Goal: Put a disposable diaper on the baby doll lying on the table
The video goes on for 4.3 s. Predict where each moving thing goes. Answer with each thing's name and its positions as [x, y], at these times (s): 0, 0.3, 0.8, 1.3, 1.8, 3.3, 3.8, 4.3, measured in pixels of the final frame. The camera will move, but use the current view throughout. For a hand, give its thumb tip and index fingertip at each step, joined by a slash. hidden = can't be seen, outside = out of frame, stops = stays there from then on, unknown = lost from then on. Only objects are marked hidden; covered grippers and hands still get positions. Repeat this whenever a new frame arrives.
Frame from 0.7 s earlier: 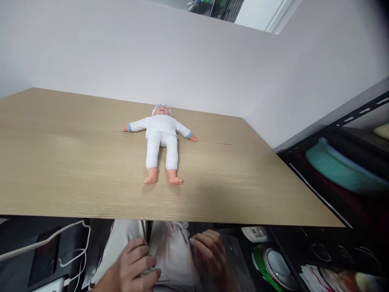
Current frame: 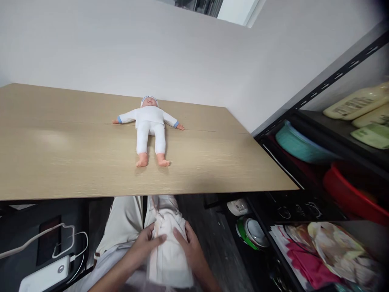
baby doll in white outfit: [150, 122] [150, 122] [150, 122] [150, 122] [150, 122] [148, 111] [149, 115] [149, 121]
white disposable diaper: [167, 242] [159, 241] [151, 216] [154, 214] [151, 200] hidden [148, 145] [148, 144]
left hand: [167, 238]/[168, 227] [157, 271]/[152, 235] [148, 221]/[150, 211] [149, 232]/[148, 216] [137, 157]/[155, 150] [166, 119]/[167, 111] [163, 132]/[165, 122] [135, 149]/[140, 143]
right hand: [175, 231]/[175, 221] [172, 261]/[174, 241] [158, 220]/[164, 206] [141, 193]/[142, 174] [142, 189]/[142, 172] unknown

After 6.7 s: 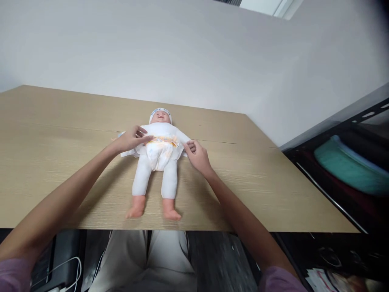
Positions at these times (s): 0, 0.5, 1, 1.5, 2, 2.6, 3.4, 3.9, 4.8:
white disposable diaper: [161, 152] [165, 154] [163, 156] [163, 155] [160, 156] [159, 153] [155, 157] [156, 155] [158, 155]
left hand: [151, 135]/[146, 134] [169, 139]/[169, 135] [177, 157]/[177, 141] [178, 159]/[176, 146] [176, 159]/[176, 140] [151, 135]/[148, 130] [136, 150]/[129, 152] [145, 142]/[133, 148] [154, 141]/[146, 147]
right hand: [184, 145]/[185, 146] [184, 155]/[188, 155] [183, 156]/[188, 157] [186, 147]/[190, 154] [171, 142]/[173, 144] [175, 156]/[169, 141] [138, 149]/[140, 144] [139, 151]/[139, 135] [150, 147]/[148, 131]

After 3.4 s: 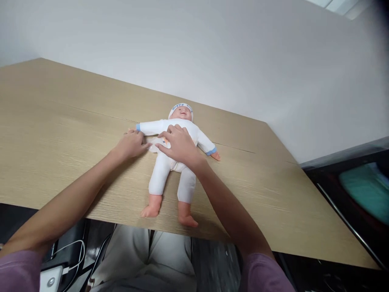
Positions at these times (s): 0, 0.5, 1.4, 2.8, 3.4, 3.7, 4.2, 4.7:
left hand: [151, 143]/[143, 144] [166, 137]/[152, 142] [176, 137]/[165, 143] [174, 176]/[166, 172] [172, 165]/[165, 166] [172, 164]/[166, 164] [174, 164]/[165, 156] [174, 160]/[171, 157]
right hand: [157, 143]/[159, 139] [157, 146]/[158, 128] [171, 143]/[170, 126] [181, 178]/[179, 178] [176, 171]/[177, 165] [176, 169]/[178, 164] [183, 164]/[188, 166] [184, 162]/[188, 166]

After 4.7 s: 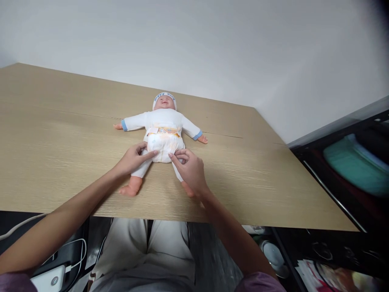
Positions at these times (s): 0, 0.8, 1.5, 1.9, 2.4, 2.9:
baby doll in white outfit: [163, 128] [163, 128] [164, 129] [181, 156] outside outside
white disposable diaper: [163, 144] [163, 144] [163, 144] [191, 175] outside outside
left hand: [159, 152]/[157, 150] [158, 148]/[156, 150] [145, 128]/[140, 118] [145, 162]/[135, 148] outside outside
right hand: [169, 152]/[174, 156] [170, 152]/[172, 155] [184, 133]/[189, 124] [197, 138]/[194, 128] [180, 252]/[169, 235] [184, 270]/[179, 268]

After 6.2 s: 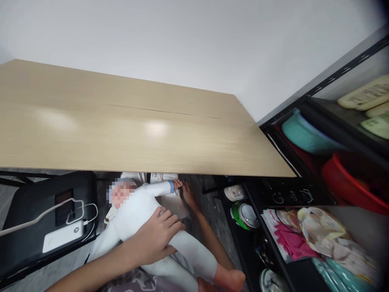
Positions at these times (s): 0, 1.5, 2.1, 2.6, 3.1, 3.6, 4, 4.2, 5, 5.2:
baby doll in white outfit: [146, 221] [156, 226] [160, 164] [156, 127] [157, 108] [157, 105] stops
white disposable diaper: hidden hidden hidden [172, 203] [172, 203] [172, 203] [172, 203] [172, 203] [167, 202] [169, 221]
left hand: [176, 251]/[183, 230] [115, 222]/[107, 197] [134, 151]/[127, 144] [137, 122]/[129, 118] [142, 104]/[133, 101] [135, 105]/[130, 99] [129, 104]/[123, 105] [129, 106]/[121, 104] [169, 196]/[166, 197] [166, 214]/[164, 208]

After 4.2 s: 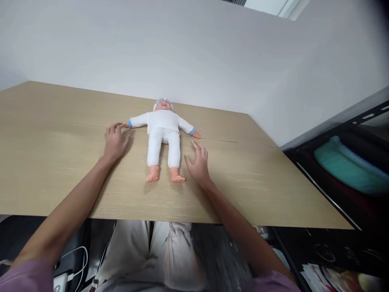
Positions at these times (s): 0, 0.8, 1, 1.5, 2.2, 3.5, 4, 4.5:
baby doll in white outfit: [163, 127] [163, 127] [163, 127] [163, 127] [163, 127] [164, 126] [168, 115] [165, 119]
white disposable diaper: [181, 253] [176, 255] outside [165, 247] [162, 246] [163, 225] [163, 165] [163, 158]
left hand: [133, 133]/[126, 128] [179, 256]/[173, 249] outside/[173, 281] [157, 268]/[153, 247] [153, 267]/[147, 249] [183, 156]/[189, 147] [184, 132]/[184, 118] [185, 138]/[187, 126]
right hand: [188, 155]/[192, 142] [187, 253]/[184, 241] outside/[196, 266] [176, 262]/[174, 235] [149, 216]/[156, 187] [150, 195]/[153, 174] [152, 143]/[155, 135] [164, 142]/[163, 140]

